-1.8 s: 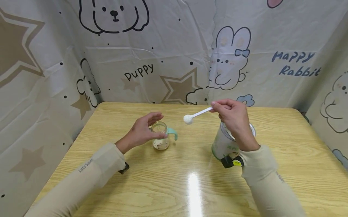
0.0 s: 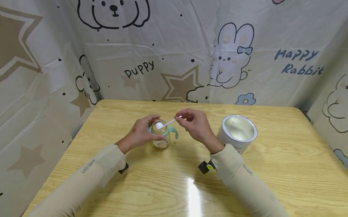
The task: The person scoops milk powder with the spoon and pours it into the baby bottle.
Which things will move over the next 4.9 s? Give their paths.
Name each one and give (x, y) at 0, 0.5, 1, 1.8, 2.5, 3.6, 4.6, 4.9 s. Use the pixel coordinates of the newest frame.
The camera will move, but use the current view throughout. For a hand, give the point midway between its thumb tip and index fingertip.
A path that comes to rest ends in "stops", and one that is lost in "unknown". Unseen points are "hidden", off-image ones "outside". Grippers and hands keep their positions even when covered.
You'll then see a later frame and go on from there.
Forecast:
white plastic measuring spoon: (168, 123) (169, 123) (176, 117) (199, 113) (219, 115) (246, 119) (246, 127) (238, 130)
left hand: (163, 127) (163, 127) (164, 126) (175, 119) (191, 121) (217, 128) (228, 129) (228, 129)
right hand: (175, 117) (176, 118) (188, 113) (212, 107) (232, 109) (260, 114) (250, 121) (239, 125)

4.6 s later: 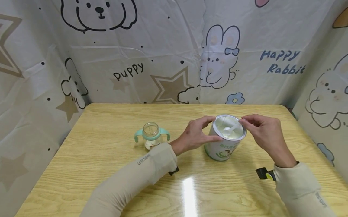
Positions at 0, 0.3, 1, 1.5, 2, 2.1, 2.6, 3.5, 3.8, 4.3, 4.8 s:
white plastic measuring spoon: (235, 126) (228, 129) (227, 128) (236, 125) (236, 126) (236, 123) (235, 118) (217, 111) (208, 111) (192, 111) (180, 113)
left hand: (219, 129) (218, 128) (218, 128) (218, 129) (217, 128) (213, 127) (200, 125) (180, 120) (171, 120) (160, 121) (156, 125)
right hand: (239, 120) (228, 125) (230, 119) (247, 116) (248, 116) (249, 114) (247, 109) (230, 102) (220, 101) (205, 101) (193, 103)

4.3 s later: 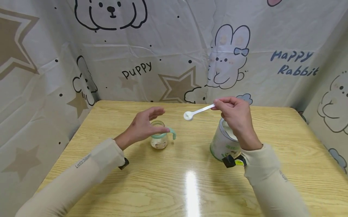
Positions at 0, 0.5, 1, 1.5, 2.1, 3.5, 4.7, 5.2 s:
white plastic measuring spoon: (199, 111) (187, 112) (176, 114) (168, 118) (166, 124) (173, 119) (192, 115) (202, 114)
left hand: (167, 120) (162, 124) (160, 127) stops
right hand: (213, 101) (200, 103) (188, 105) (178, 109) (173, 118) (185, 115) (204, 112) (215, 111)

